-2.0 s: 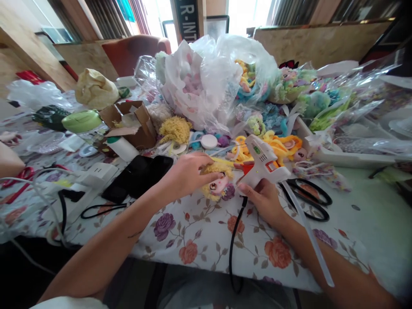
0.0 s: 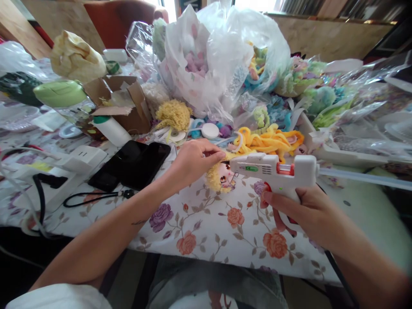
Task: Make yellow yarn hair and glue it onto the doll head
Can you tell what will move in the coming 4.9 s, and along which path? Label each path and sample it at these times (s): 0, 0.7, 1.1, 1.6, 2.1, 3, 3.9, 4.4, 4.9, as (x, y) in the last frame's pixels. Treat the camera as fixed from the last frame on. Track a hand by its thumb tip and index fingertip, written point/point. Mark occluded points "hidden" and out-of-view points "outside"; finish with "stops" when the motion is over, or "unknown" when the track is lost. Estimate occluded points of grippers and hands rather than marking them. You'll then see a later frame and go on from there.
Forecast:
white hot glue gun: hidden hidden hidden hidden (308, 153) (264, 148) (270, 148) (266, 149) (271, 148)
left hand: (223, 154)/(224, 158) (223, 153)/(225, 158) (223, 153)/(224, 157) (222, 152)/(223, 157) (215, 149)/(214, 154) (214, 153)/(212, 156) (215, 147)/(218, 146) (214, 159)/(211, 160) (212, 161)/(211, 159)
right hand: (262, 193)/(277, 219) (267, 192)/(277, 214) (263, 195)/(283, 225) (267, 193)/(275, 211) (264, 169)/(266, 169) (225, 175)/(234, 177) (225, 173)/(235, 180) (226, 173)/(234, 177) (227, 172)/(242, 181)

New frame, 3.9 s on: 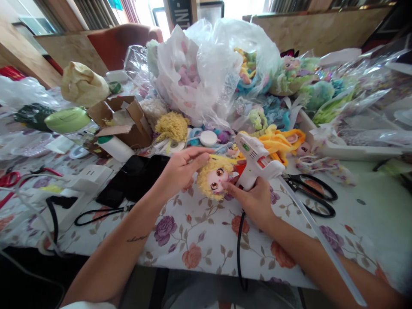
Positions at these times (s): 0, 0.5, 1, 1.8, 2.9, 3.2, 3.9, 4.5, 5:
doll head with yellow yarn hair: (216, 179) (216, 180) (218, 178) (219, 177) (223, 180) (223, 177) (225, 180) (232, 179) (237, 180)
white hot glue gun: (257, 161) (253, 163) (257, 162) (280, 160) outside outside stops
left hand: (211, 158)/(215, 156) (210, 170)/(209, 170) (209, 172)/(208, 169) (211, 171)/(214, 163) (216, 168)/(218, 163) (216, 164)/(222, 161) (222, 162)/(223, 165) (232, 166)/(237, 163) (237, 170)/(241, 173)
right hand: (224, 182)/(236, 187) (225, 182)/(235, 184) (227, 180)/(242, 188) (240, 173)/(241, 175) (396, 202)/(405, 206) (347, 211)/(353, 196) (223, 194)/(227, 160) (227, 192)/(233, 160) (227, 193)/(234, 162)

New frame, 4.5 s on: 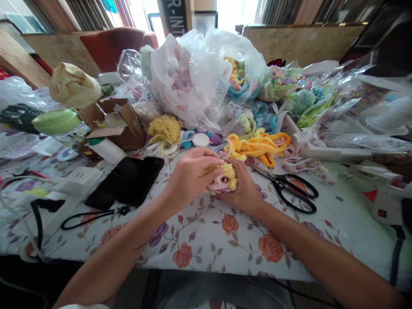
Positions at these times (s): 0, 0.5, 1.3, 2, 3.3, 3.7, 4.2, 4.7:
left hand: (220, 166)/(225, 164) (225, 169)/(229, 172) (212, 168)/(215, 162) (230, 201)/(214, 146) (226, 187)/(229, 188) (225, 189)/(231, 187) (219, 191)/(229, 183) (212, 178)/(214, 167)
right hand: (217, 192)/(223, 161) (217, 193)/(223, 163) (217, 189)/(229, 161) (219, 190)/(230, 161) (220, 189)/(227, 160) (219, 189)/(230, 158) stops

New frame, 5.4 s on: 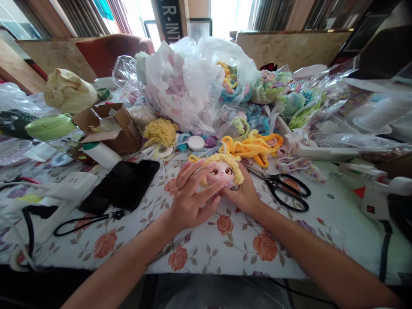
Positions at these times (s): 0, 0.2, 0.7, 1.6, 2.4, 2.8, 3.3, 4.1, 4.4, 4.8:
doll head with yellow yarn hair: (221, 173) (223, 171) (219, 176) (220, 175) (217, 173) (211, 173) (213, 175) (203, 163) (206, 162) (208, 162)
black smartphone without strap: (104, 189) (104, 189) (104, 189) (104, 189) (104, 189) (104, 189) (104, 189) (107, 189) (126, 187) (153, 185)
left hand: (216, 196)/(226, 184) (216, 198)/(227, 184) (223, 204)/(231, 183) (220, 203)/(231, 186) (220, 188)/(209, 159) (214, 185)/(205, 159) (213, 188)/(212, 158) (119, 179)/(115, 170) unknown
right hand: (216, 186)/(224, 160) (217, 184)/(223, 161) (214, 188)/(221, 165) (215, 187)/(221, 162) (213, 191)/(223, 158) (224, 176)/(216, 161) (211, 186)/(216, 156) (209, 180)/(203, 155) (212, 181)/(207, 156) (215, 188)/(216, 156)

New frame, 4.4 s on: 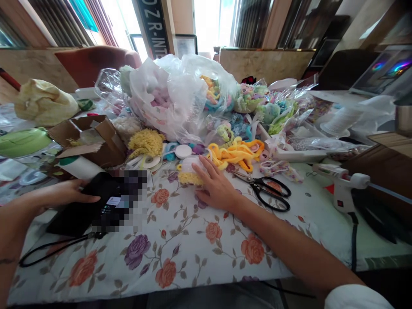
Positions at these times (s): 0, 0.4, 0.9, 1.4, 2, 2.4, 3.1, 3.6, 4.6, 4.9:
black smartphone without strap: (110, 202) (140, 197) (191, 189) (192, 190) (190, 189) (192, 189) (194, 190) (193, 191) (206, 204) (208, 204)
right hand: (199, 189)/(192, 165) (202, 196)/(200, 165) (215, 203)/(211, 176) (216, 196)/(207, 178) (208, 200)/(203, 184) (200, 217)/(197, 201) (209, 196)/(196, 199) (206, 208)/(197, 197) (219, 185)/(211, 178) (218, 180)/(211, 176)

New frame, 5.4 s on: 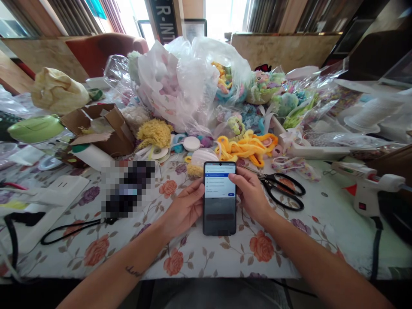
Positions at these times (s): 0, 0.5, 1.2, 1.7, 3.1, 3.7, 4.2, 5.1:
black smartphone without strap: (220, 198) (211, 191) (211, 192) (211, 191) (213, 188) (211, 190) (209, 195) (108, 182)
black phone with wrist strap: (129, 189) (129, 189) (129, 189) (129, 189) (150, 175) (146, 184) stops
left hand: (207, 185)/(213, 174) (197, 179)/(204, 169) (197, 180)/(204, 169) (199, 178)/(204, 168) (159, 182)/(135, 162) (166, 183)/(169, 175) (196, 189)/(203, 179) (101, 172)/(111, 172)
right hand: (228, 174)/(222, 173) (223, 187)/(214, 174) (228, 173)/(212, 178) (224, 180)/(211, 181) (226, 176)/(213, 173) (226, 177)/(212, 176) (229, 175)/(206, 183) (226, 179)/(209, 193)

